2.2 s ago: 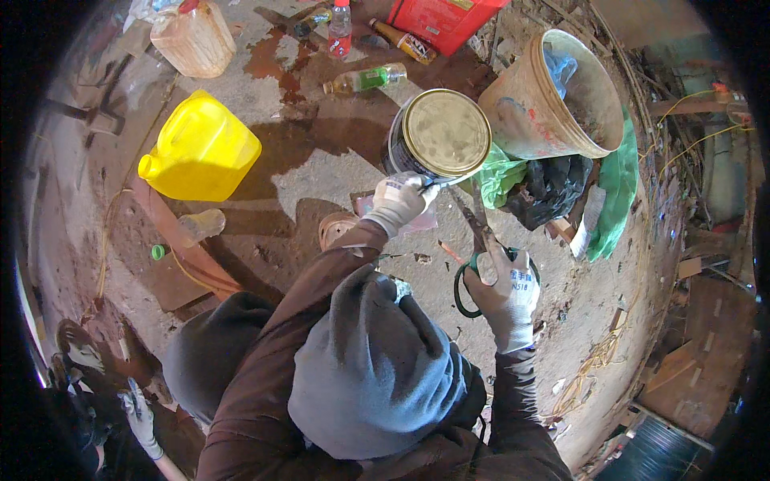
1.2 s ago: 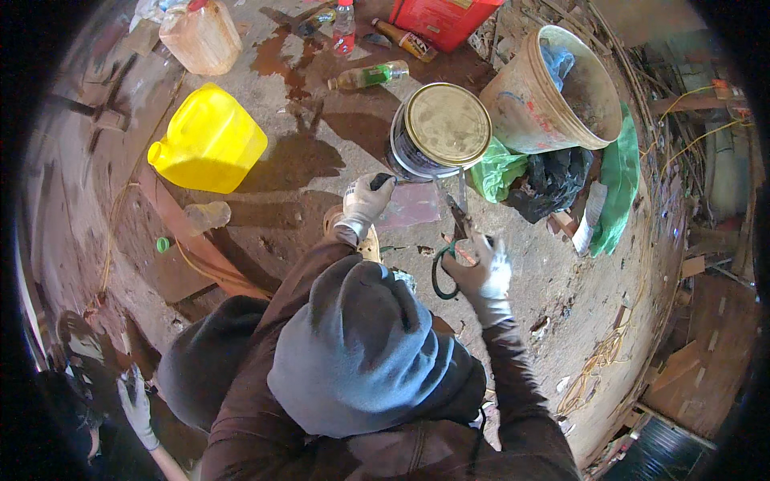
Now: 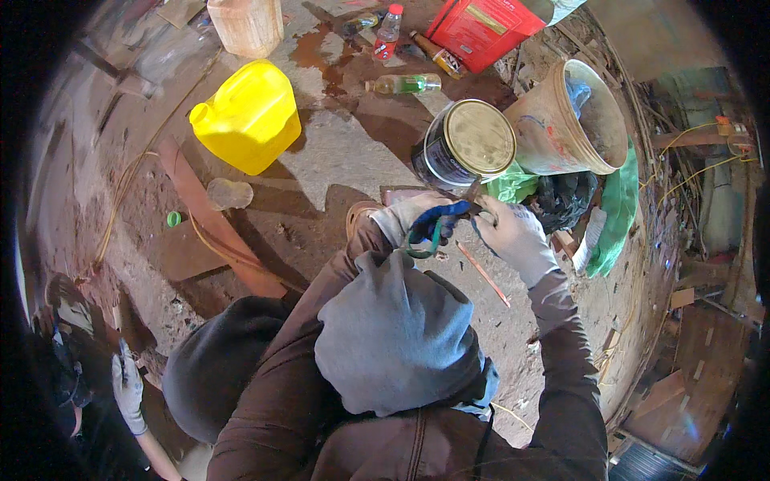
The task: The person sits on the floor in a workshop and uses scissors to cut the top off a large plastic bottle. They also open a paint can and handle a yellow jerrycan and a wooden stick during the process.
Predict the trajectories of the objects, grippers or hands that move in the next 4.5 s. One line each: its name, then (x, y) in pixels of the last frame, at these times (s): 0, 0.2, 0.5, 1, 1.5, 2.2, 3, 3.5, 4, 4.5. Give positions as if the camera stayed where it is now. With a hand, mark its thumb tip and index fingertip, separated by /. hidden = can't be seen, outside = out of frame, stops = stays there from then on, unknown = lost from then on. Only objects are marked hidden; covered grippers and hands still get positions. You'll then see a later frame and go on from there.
green-handled scissors: (461, 214) (463, 219) (475, 228) (460, 236) (421, 195) (393, 197) stops
round metal paint can lid: (480, 137) (480, 137) (480, 137) (480, 137) (480, 137) (478, 140) (486, 146) (493, 146) (488, 141) (498, 132)
left hand: (460, 203)/(458, 218) (466, 206)/(473, 218) (485, 196)/(489, 212) (462, 239)/(461, 250) (412, 213)/(412, 196) (454, 186)/(411, 133) (455, 188)/(420, 135) stops
right hand: (477, 219)/(481, 197) (491, 227)/(494, 199) (489, 222)/(480, 183) (471, 216)/(470, 200) (479, 197)/(489, 178) (504, 130)/(514, 129) (515, 131)/(514, 126) (525, 130)/(533, 128) (522, 122)/(523, 124) (546, 132)/(535, 136)

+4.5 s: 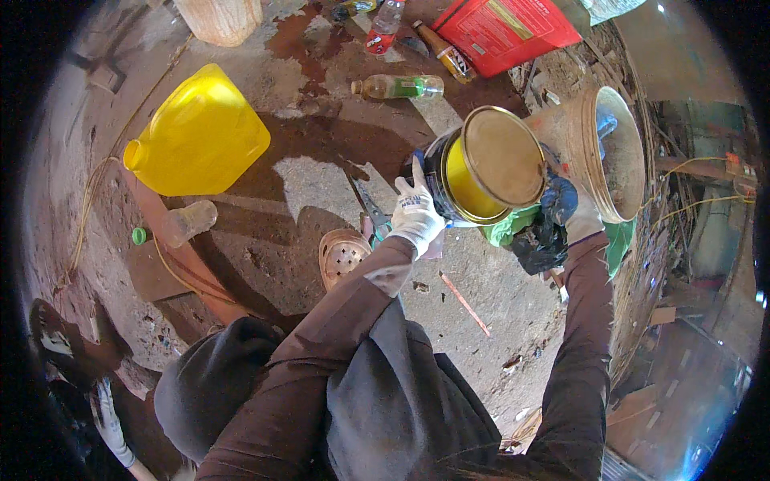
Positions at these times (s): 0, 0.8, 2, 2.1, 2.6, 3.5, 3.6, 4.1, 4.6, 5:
metal paint can: (467, 178) (461, 177) (457, 172) (457, 172) (457, 172) (459, 171) (464, 179) (439, 157) (401, 158) (380, 154)
round metal paint can lid: (504, 156) (549, 206) (473, 289) stops
left hand: (449, 224)/(410, 156) (427, 232)/(389, 174) (353, 250)/(339, 215) (353, 251)/(339, 216) (355, 250)/(336, 223) (425, 134)/(437, 112) (435, 142)/(453, 127) (377, 177)/(379, 139) (358, 197)/(340, 176) (347, 198)/(326, 181)
right hand: (560, 165)/(545, 166) (585, 253)/(596, 253) (447, 318)/(459, 307) (440, 318)/(454, 306) (475, 219)/(477, 208) (473, 215)/(493, 198) (479, 224)/(497, 205) (487, 175)/(490, 147) (464, 151)/(456, 115) (440, 133)/(430, 99)

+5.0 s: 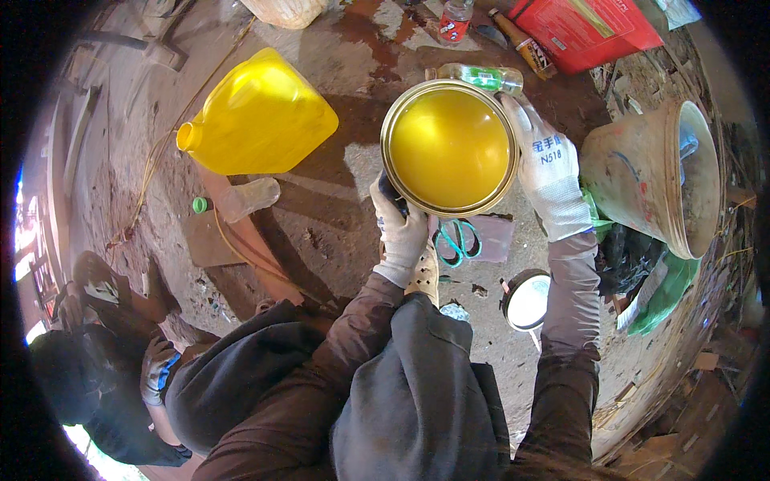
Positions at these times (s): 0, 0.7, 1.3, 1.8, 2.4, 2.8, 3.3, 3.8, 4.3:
green-handled scissors: (455, 238) (455, 238) (455, 238) (455, 238) (455, 238) (455, 238) (455, 238) (455, 238) (446, 219)
metal paint can: (450, 149) (501, 146) stops
clear plastic cup: (250, 198) (250, 198) (250, 198) (247, 183) (333, 164) (323, 181) stops
yellow jerrycan: (259, 117) (259, 117) (259, 117) (259, 117) (259, 117) (259, 117) (272, 112) (246, 107) (258, 94)
left hand: (414, 190)/(393, 170) (460, 174)/(446, 133) (332, 194)/(299, 216) (275, 170)/(247, 181) (352, 173)/(324, 157) (261, 111)/(228, 91) (252, 54)/(242, 38) (197, 64)/(191, 63) (202, 59)/(199, 67)
right hand: (516, 132)/(506, 94) (564, 159)/(565, 130) (570, 129)/(552, 119) (536, 242)/(554, 220) (465, 307)/(471, 285) (458, 309)/(464, 288) (468, 317)/(475, 296) (474, 286)/(479, 267) (451, 240)/(467, 206)

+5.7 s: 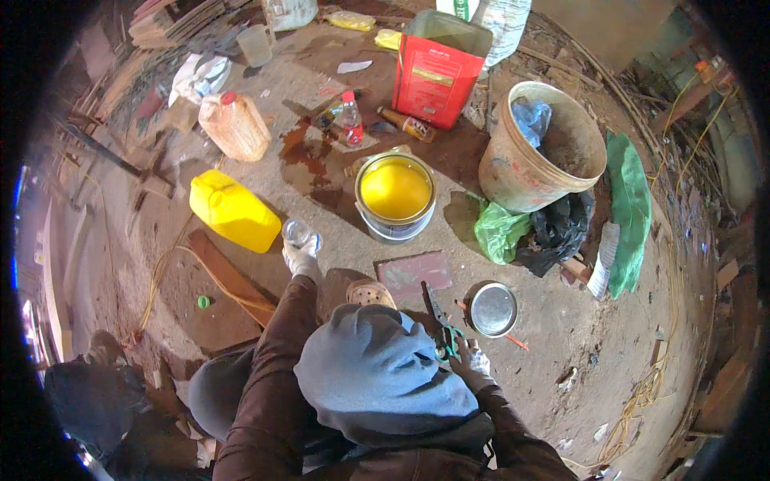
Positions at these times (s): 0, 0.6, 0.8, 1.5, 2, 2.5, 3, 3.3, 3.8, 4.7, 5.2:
green-handled scissors: (444, 326) (451, 328) (453, 329) (461, 332) stops
dirty beige plastic bucket: (541, 148) (546, 156) (543, 155) (557, 176) (555, 188) (553, 157) (549, 150) stops
red square tin: (439, 72) (439, 72) (439, 72) (439, 72) (439, 72) (439, 72) (439, 72) (439, 72) (446, 71) (418, 43) (409, 47)
left hand: (297, 229)/(289, 225) (338, 291)/(314, 290) (354, 301)/(331, 292) (421, 372)/(440, 361) (382, 318)/(383, 297) (273, 293)/(256, 288) (244, 283)/(226, 265) (429, 99)/(417, 72) (460, 81)/(464, 59) (389, 50)/(391, 43) (367, 18)/(373, 14)
right hand: (450, 357)/(459, 338) (556, 193)/(573, 163) (552, 188)/(566, 165) (533, 238)/(543, 221) (522, 258)/(535, 238) (556, 209)/(572, 189) (481, 213)/(492, 182) (462, 174)/(475, 167) (455, 183)/(471, 168) unknown

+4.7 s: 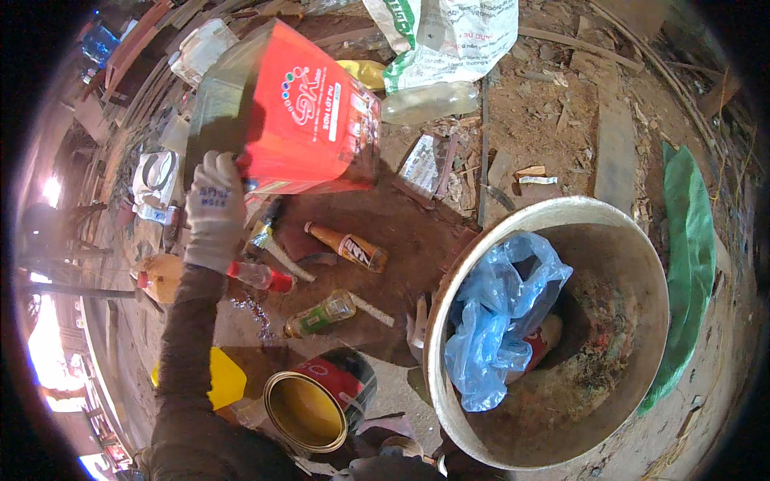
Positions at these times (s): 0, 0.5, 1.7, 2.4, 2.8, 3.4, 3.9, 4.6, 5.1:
green-handled scissors: outside outside outside outside outside outside (413, 453) (446, 480) outside
red square tin: (292, 112) (296, 109) outside stops
large clear plastic bottle with yellow cap: (428, 103) (428, 103) (438, 109) (392, 152) (329, 385) outside outside outside outside
left hand: (231, 174)/(226, 163) (203, 114)/(208, 102) (420, 139)/(395, 98) (363, 139)/(383, 150) (298, 390)/(337, 393) outside outside outside outside

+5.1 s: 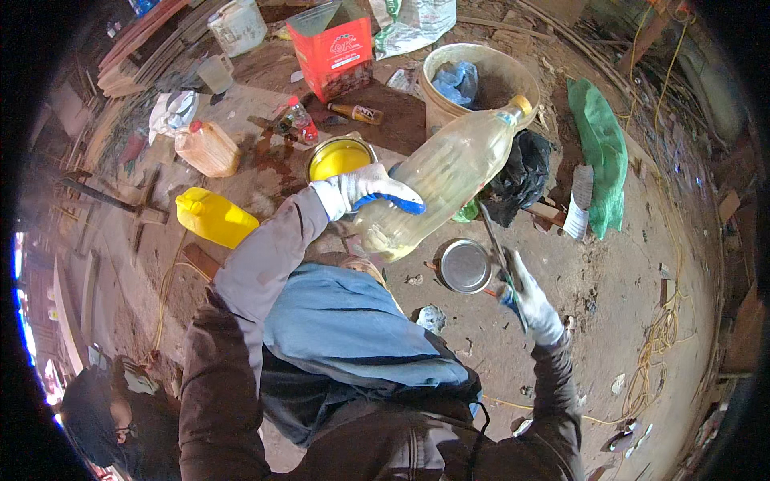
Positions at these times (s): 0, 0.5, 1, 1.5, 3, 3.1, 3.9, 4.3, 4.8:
green-handled scissors: (505, 272) (490, 249) (499, 267) (547, 283) (476, 280) (480, 283) (506, 291) (507, 266) (496, 262)
large clear plastic bottle with yellow cap: (439, 178) (435, 192) (500, 179) (500, 179) (469, 252) (471, 250) (508, 245) (506, 219) (490, 207)
left hand: (404, 207)/(418, 206) (416, 216)/(425, 203) (432, 229)/(423, 222) (415, 277)/(411, 262) (445, 284)/(442, 275) (444, 280)/(441, 271) (454, 263)/(464, 228) (452, 225)/(472, 186) (426, 236)/(445, 178)
right hand: (496, 290)/(510, 249) (482, 262)/(485, 244) (491, 276)/(504, 276) (540, 276)/(548, 290) (481, 290)/(486, 299) (477, 289)/(482, 298) (500, 300)/(502, 311) (499, 269)/(496, 276) (494, 272)/(495, 258)

